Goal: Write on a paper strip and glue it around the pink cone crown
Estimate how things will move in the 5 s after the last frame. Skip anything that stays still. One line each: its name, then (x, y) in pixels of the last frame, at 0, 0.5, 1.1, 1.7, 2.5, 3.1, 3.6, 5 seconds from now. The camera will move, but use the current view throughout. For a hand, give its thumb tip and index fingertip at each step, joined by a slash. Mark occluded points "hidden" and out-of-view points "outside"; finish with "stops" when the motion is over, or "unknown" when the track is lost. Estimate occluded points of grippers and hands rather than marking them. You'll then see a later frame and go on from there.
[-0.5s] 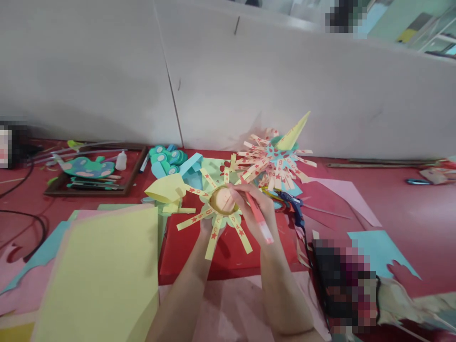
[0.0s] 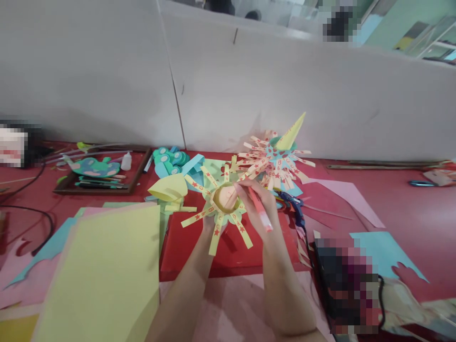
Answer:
pink cone crown with yellow paper rays: (227, 198) (229, 198) (228, 223) (222, 227) stops
red marker pen: (259, 208) (266, 211) (267, 242) (251, 241) (251, 241) (270, 222) hidden hidden
left hand: (216, 197)/(221, 191) (214, 194)/(230, 187) (165, 198)/(176, 182) (209, 246)/(201, 220) (212, 249)/(204, 225) (210, 249)/(204, 226) (208, 248)/(203, 227) (206, 247)/(203, 226)
right hand: (238, 187)/(235, 186) (246, 185)/(243, 184) (241, 216)/(235, 211) (230, 230)/(227, 215) (230, 228)/(225, 219) (251, 212)/(249, 199) (261, 202)/(259, 203) (226, 223)/(218, 218)

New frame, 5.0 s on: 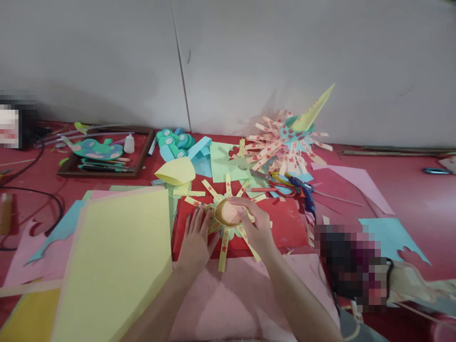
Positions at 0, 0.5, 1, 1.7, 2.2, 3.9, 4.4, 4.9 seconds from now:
pink cone crown with yellow paper rays: (229, 212) (253, 207) (240, 203) (230, 197) (226, 198) (194, 199) (144, 221) (123, 220)
left hand: (215, 229)/(211, 209) (202, 233)/(205, 218) (213, 211)/(217, 210) (217, 204)/(213, 210) (214, 203)/(211, 203) (185, 200)/(182, 201) (132, 218)/(129, 229) (97, 223)/(58, 204)
right hand: (239, 207)/(230, 202) (274, 190)/(261, 188) (255, 196)/(242, 194) (250, 201)/(233, 193) (240, 204)/(225, 194) (229, 219)/(219, 194) (232, 197)/(225, 187) (219, 185)/(215, 184)

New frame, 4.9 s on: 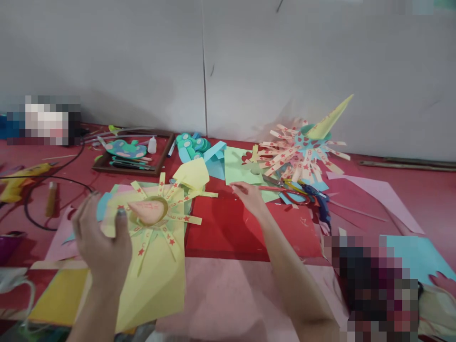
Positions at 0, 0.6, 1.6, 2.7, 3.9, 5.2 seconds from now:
pink cone crown with yellow paper rays: (150, 212) (150, 212) (150, 212) (150, 212) (150, 212) (208, 138)
curled yellow paper piece: (192, 174) (188, 172) (213, 153) stops
left hand: (127, 210)/(100, 191) (141, 205)/(139, 195) (230, 222)/(231, 201) (235, 196)/(228, 184) (221, 194)/(224, 182) (210, 131)/(203, 121)
right hand: (233, 186)/(229, 185) (205, 176)/(203, 175) (240, 176)/(235, 175) (254, 205)/(247, 203) (258, 204)/(252, 201) (252, 208)/(243, 206)

